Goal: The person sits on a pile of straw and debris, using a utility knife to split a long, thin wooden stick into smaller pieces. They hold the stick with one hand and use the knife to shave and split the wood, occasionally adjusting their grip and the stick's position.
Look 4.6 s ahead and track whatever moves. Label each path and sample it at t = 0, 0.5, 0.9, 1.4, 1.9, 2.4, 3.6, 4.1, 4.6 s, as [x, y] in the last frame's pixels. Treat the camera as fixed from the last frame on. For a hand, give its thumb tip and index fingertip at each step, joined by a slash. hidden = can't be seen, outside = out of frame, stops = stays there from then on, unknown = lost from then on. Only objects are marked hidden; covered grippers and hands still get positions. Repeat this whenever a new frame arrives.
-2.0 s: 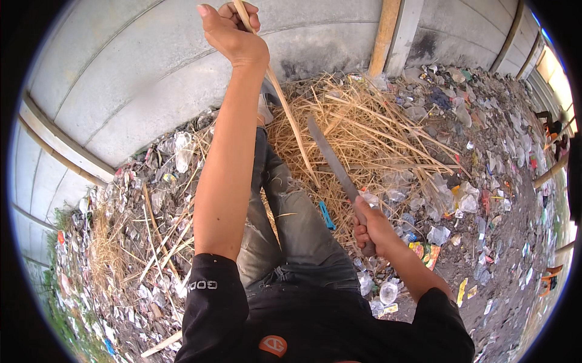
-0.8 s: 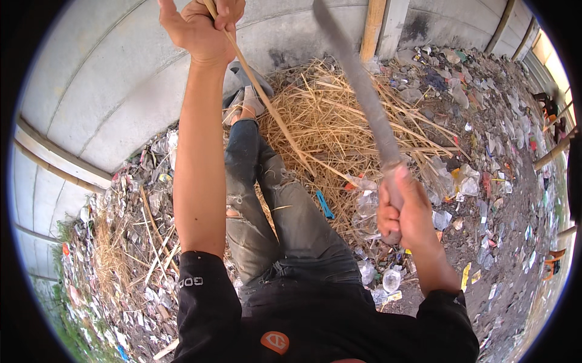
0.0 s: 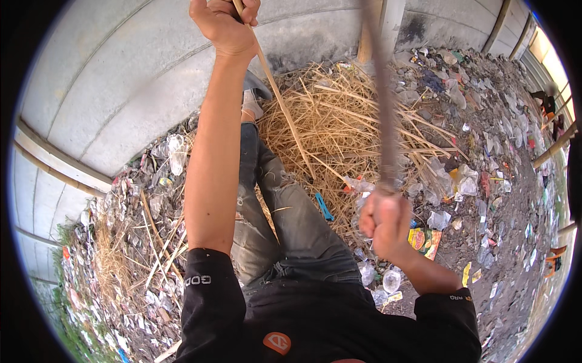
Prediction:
long thin bamboo stick: [272, 82] [262, 86] [261, 85] [249, 84] [283, 96] [283, 96] [269, 90] [276, 96] [277, 97]
machete with wooden handle: [387, 118] [491, 164] [452, 104] [359, 184] [322, 164] [447, 139] [355, 168] [462, 112] [496, 110]
left hand: outside/[240, 11] [176, 5]/[228, 18] [184, 2]/[233, 14] [169, 13]/[218, 19] outside/[234, 5] outside/[228, 5] outside/[230, 7] [235, 9]/[258, 40] [233, 15]/[253, 28]
right hand: [401, 198]/[379, 215] [446, 209]/[403, 209] [463, 169]/[413, 192] [368, 208]/[366, 226] [363, 197]/[349, 218] [415, 197]/[378, 204] [374, 188]/[366, 210] [453, 184]/[410, 196] [475, 158]/[426, 164]

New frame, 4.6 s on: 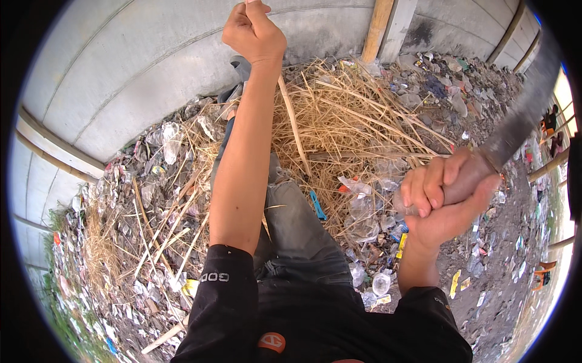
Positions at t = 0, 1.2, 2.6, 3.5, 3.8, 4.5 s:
long thin bamboo stick: [284, 91] [283, 92] [266, 90] [252, 91] [260, 94] [210, 95]
machete with wooden handle: [511, 132] [395, 124] [318, 190] [327, 209] [327, 201] [359, 204]
left hand: outside/[265, 15] [230, 6]/[260, 17] [218, 9]/[250, 31] [170, 9]/[211, 37] [166, 12]/[215, 38] unknown
right hand: [484, 177]/[435, 177] [357, 207]/[343, 216] [329, 214]/[332, 228] [335, 232]/[336, 236] [335, 229]/[339, 235] [364, 218]/[361, 233]

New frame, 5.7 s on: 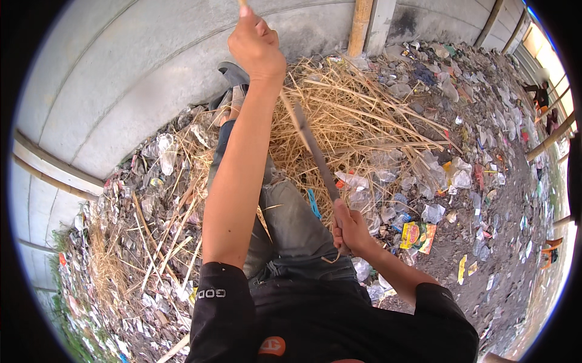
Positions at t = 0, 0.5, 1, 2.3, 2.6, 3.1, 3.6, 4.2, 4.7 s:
long thin bamboo stick: [285, 98] [291, 91] [288, 82] [295, 90] [284, 80] [247, 53] [245, 45] [307, 117] [287, 98]
machete with wooden handle: [321, 166] [328, 167] [398, 128] [339, 161] [368, 150] [343, 169] [337, 181] [430, 142] [419, 122]
left hand: [221, 11]/[251, 33] [245, 4]/[265, 35] [235, 7]/[259, 40] [226, 15]/[257, 58] [233, 15]/[258, 56] [237, 47]/[261, 65] [233, 45]/[262, 73] [276, 22]/[289, 57] [252, 15]/[264, 46]
right hand: [345, 195]/[343, 220] [357, 199]/[353, 216] [376, 204]/[360, 210] [351, 210]/[349, 225] [378, 184]/[371, 207] [349, 195]/[348, 216] [344, 205]/[343, 223] [386, 200]/[370, 208] [416, 174]/[393, 192]

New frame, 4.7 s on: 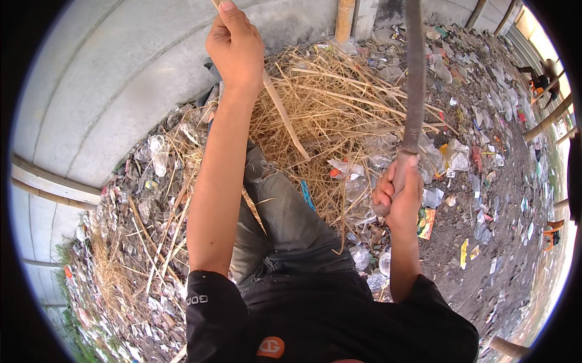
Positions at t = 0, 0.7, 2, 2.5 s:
long thin bamboo stick: [269, 86] [268, 94] [261, 89] [282, 115]
machete with wooden handle: [415, 104] [369, 131] [320, 158] [405, 121]
left hand: [224, 3]/[241, 34] [218, 11]/[239, 29] [219, 20]/[246, 40] [239, 17]/[257, 45]
right hand: [414, 160]/[390, 180] [343, 199]/[340, 209] [333, 191]/[335, 215] [366, 187]/[354, 203]

